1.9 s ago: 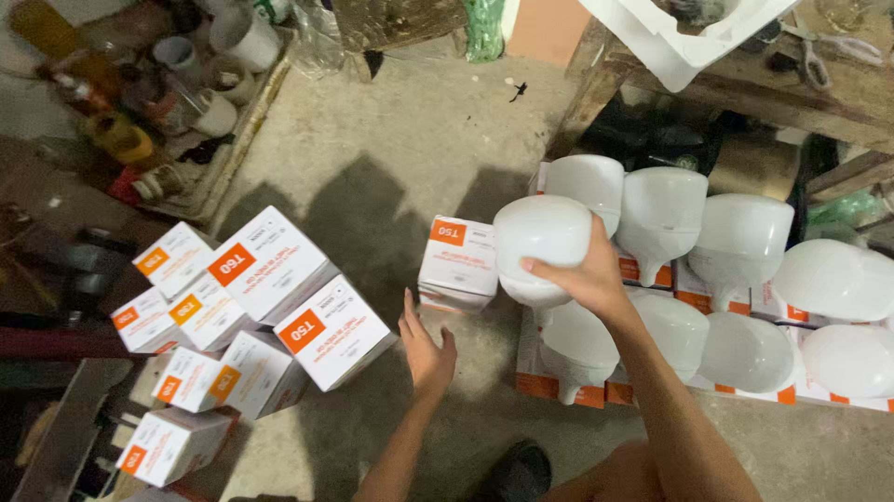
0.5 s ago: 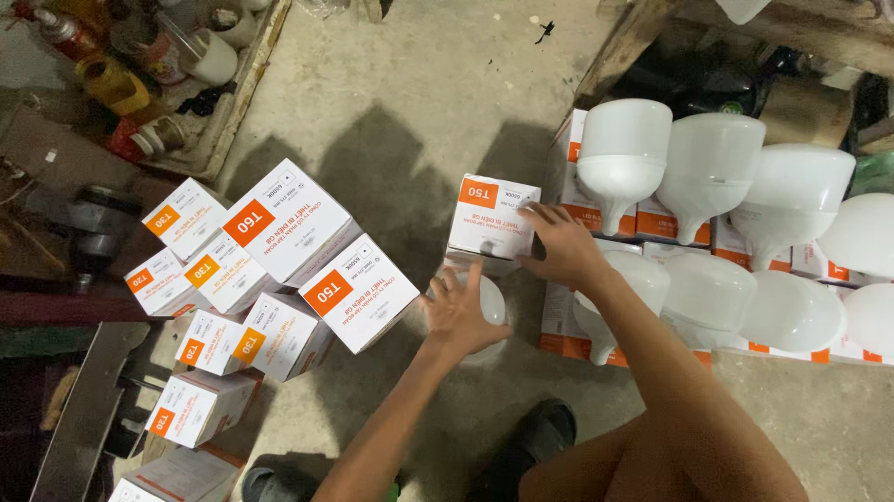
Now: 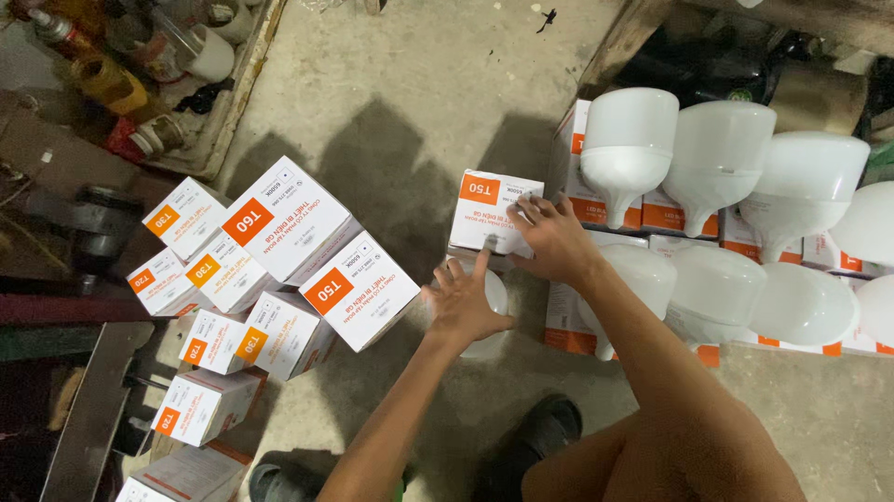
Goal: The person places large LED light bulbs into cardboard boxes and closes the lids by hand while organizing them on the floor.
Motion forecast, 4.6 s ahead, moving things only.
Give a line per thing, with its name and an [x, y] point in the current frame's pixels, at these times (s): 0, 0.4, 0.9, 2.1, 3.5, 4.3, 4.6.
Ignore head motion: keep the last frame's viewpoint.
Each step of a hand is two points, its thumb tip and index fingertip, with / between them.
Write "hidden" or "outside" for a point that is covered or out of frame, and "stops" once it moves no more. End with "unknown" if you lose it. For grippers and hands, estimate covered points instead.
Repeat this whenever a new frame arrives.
large white LED bulb: [481, 310] [479, 314] [482, 308] [489, 311] [467, 220] [473, 233] [473, 239]
white and orange T50 box: [497, 219] [492, 220] [484, 210] [484, 218] [472, 231] stops
left hand: [511, 329]/[484, 245] [512, 332]/[486, 253] [511, 325]/[485, 246] [520, 329]/[480, 255] [492, 250]/[458, 178] [496, 269]/[487, 211] [490, 251]/[488, 212]
right hand: [517, 260]/[515, 209] [517, 264]/[521, 217] [517, 244]/[527, 216] [491, 248]/[487, 222] [511, 246]/[505, 238] [517, 240]/[517, 237] [515, 240]/[516, 234]

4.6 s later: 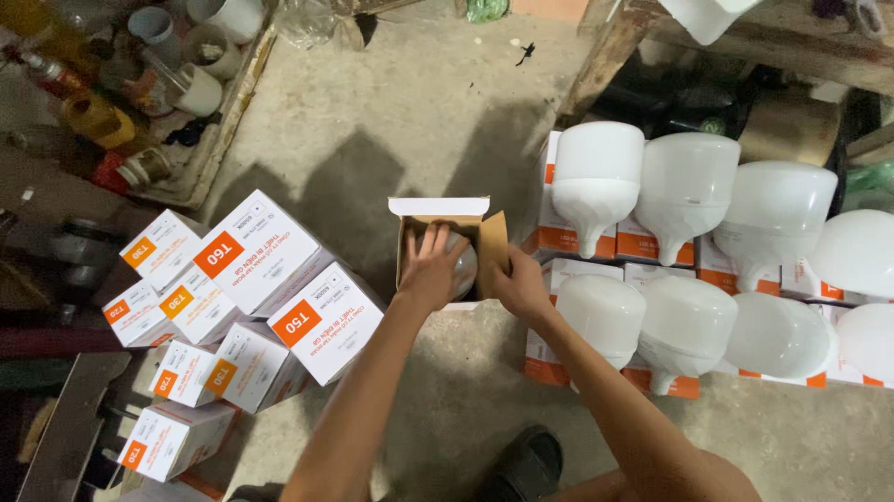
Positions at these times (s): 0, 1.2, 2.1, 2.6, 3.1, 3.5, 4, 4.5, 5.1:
white and orange T50 box: [444, 257] [444, 262] [433, 240] [388, 225] [378, 226] stops
large white LED bulb: [598, 321] [598, 321] [598, 321] [598, 321] [598, 321] [603, 319] [660, 324] [726, 338] [706, 328]
white and orange T50 box: [564, 343] [564, 343] [564, 343] [564, 343] [564, 343] [564, 343] [564, 343] [562, 313] [550, 316]
left hand: [467, 276]/[464, 236] [417, 301]/[443, 270] [426, 289]/[438, 197] [409, 266]/[378, 192] [555, 304]/[537, 250] [624, 340]/[552, 274] [615, 293]/[585, 266] [613, 378]/[551, 317] [596, 362]/[545, 288]
right hand: [491, 265]/[493, 258] [492, 269]/[493, 244] [461, 267]/[478, 232] [452, 263]/[468, 229] [576, 308]/[581, 279] [648, 324]/[664, 303] [657, 322]/[658, 293] [708, 324]/[722, 302] [689, 316]/[706, 289]

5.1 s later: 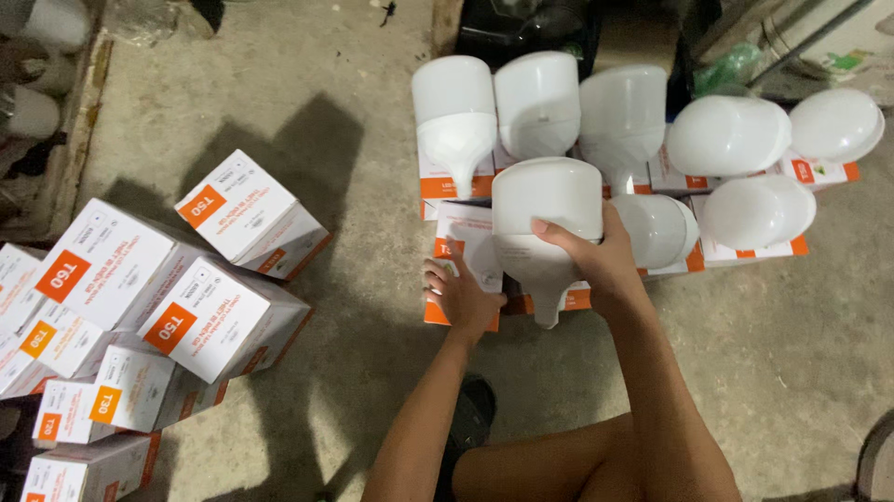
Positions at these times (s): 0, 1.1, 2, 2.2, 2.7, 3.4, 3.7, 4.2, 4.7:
large white LED bulb: [548, 230] [360, 244] [295, 385] [318, 368] [321, 369] [333, 367] [335, 367] stops
white and orange T50 box: [465, 265] [356, 260] [367, 260] stops
left hand: [509, 297]/[446, 237] [381, 314]/[298, 278] [342, 395]/[311, 307] [364, 390]/[334, 300] [361, 394]/[343, 304] [370, 398]/[351, 308] stops
right hand: [543, 225]/[569, 199] [383, 261]/[407, 180] [368, 313]/[364, 248] [370, 322]/[375, 226] [383, 324]/[372, 243] [389, 318]/[385, 241] [387, 322]/[385, 238] [387, 317]/[390, 241] [370, 313]/[375, 238]

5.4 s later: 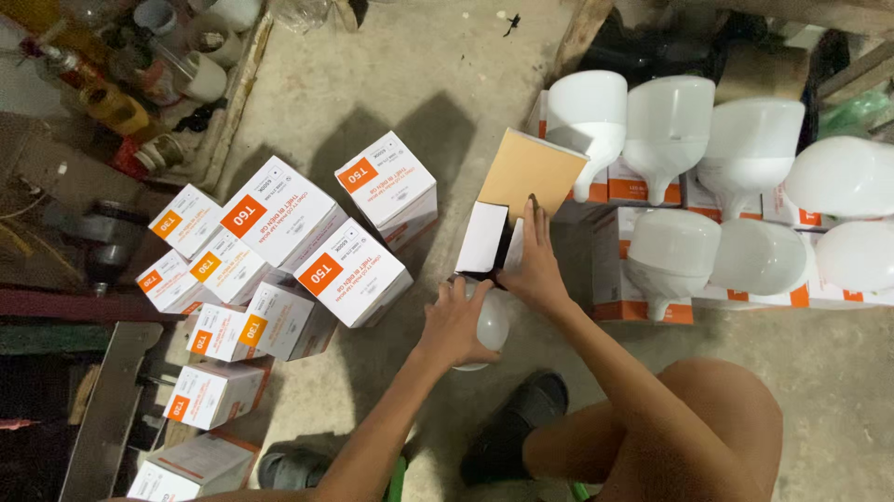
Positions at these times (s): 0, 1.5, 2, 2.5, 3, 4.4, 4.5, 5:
large white LED bulb: [479, 322] [490, 237] [482, 250] [487, 265] hidden hidden hidden hidden
white and orange T50 box: [503, 238] [491, 245] [479, 243] [486, 248] [484, 250] [485, 261] [485, 254] [488, 150]
left hand: [494, 362]/[486, 282] [504, 280]/[493, 203] [502, 292]/[484, 219] [483, 246]/[480, 207] [482, 260]/[441, 184] [474, 308]/[501, 216] [475, 298]/[510, 210] [504, 204]/[494, 114]
right hand: [492, 275]/[536, 201] [525, 242]/[518, 259] [527, 239]/[520, 248] [519, 247]/[517, 250] [494, 286]/[506, 230] [517, 278]/[526, 250] [521, 262]/[533, 237] [543, 190]/[553, 181]

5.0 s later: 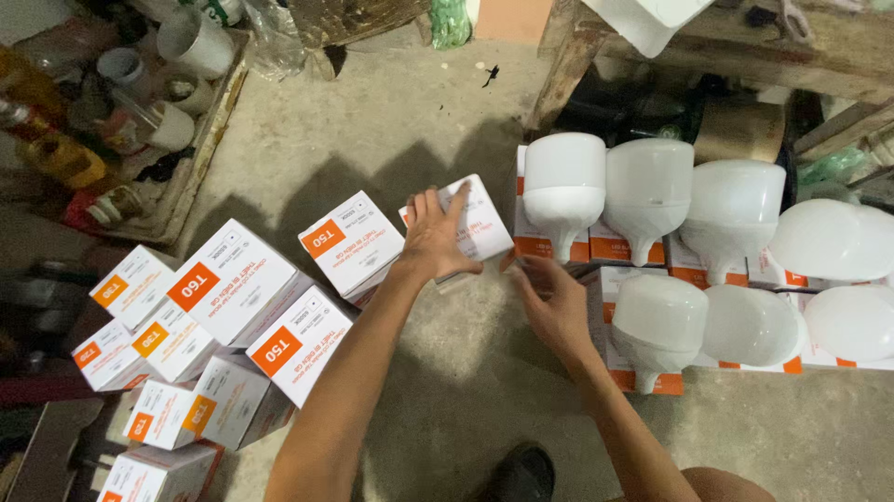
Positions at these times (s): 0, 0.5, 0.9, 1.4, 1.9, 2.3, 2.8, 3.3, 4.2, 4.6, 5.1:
white and orange T50 box: [460, 223] [439, 215] [432, 225] stops
large white LED bulb: [658, 325] [658, 325] [654, 325] [630, 317] [619, 312] [633, 320] [641, 322] stops
left hand: [477, 276]/[466, 182] [478, 253]/[462, 184] [649, 358]/[607, 309] [668, 351]/[606, 311] [655, 353]/[597, 314] [672, 364]/[613, 315] [682, 372]/[625, 315] [681, 378]/[621, 317] stops
right hand: [517, 271]/[529, 256] [525, 292]/[533, 272] [690, 299]/[700, 300] [664, 341]/[686, 338] [743, 337]/[746, 367] [748, 343]/[731, 361] [755, 349]/[762, 381] [766, 354]/[783, 369] [777, 350]/[775, 367] [777, 349]/[780, 372] [779, 348]/[783, 365]

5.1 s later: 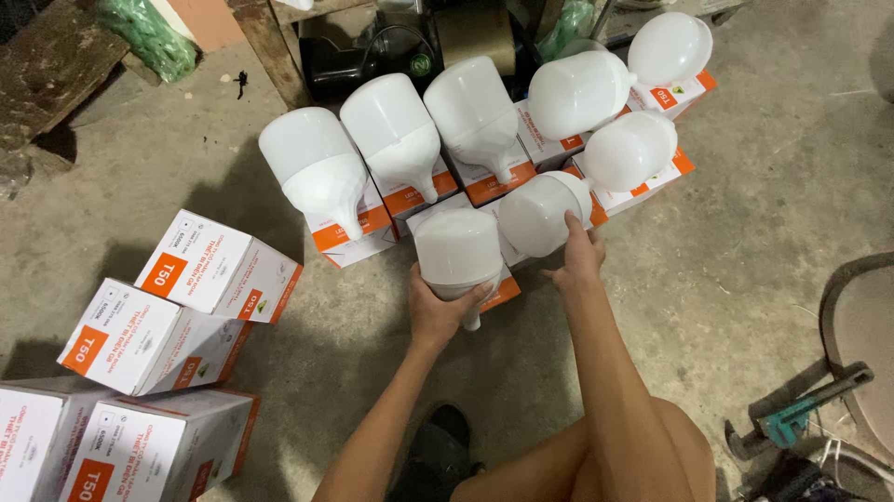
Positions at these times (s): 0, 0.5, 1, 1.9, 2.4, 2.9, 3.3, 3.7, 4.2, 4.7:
large white LED bulb: [458, 255] [478, 258] [600, 265] [524, 226] [373, 223] [294, 237] [258, 323] [134, 484] outside [268, 475]
white and orange T50 box: [476, 276] [476, 276] [476, 276] [418, 297] [278, 352] [216, 369] outside outside [227, 397] [228, 399]
left hand: [487, 288]/[433, 259] [490, 296]/[451, 258] [532, 265]/[528, 257] [462, 331]/[385, 291] [361, 409]/[289, 354] [330, 406]/[240, 385] [250, 412]/[152, 404] outside/[77, 431] outside/[221, 451] outside/[257, 419]
right hand: [566, 212]/[586, 222] [532, 250]/[541, 217] [628, 248]/[617, 230] [529, 217]/[546, 184] [385, 213]/[396, 179] [301, 236]/[311, 187] [252, 342]/[257, 259] outside/[120, 409] [302, 419]/[283, 319] [315, 406]/[266, 335]

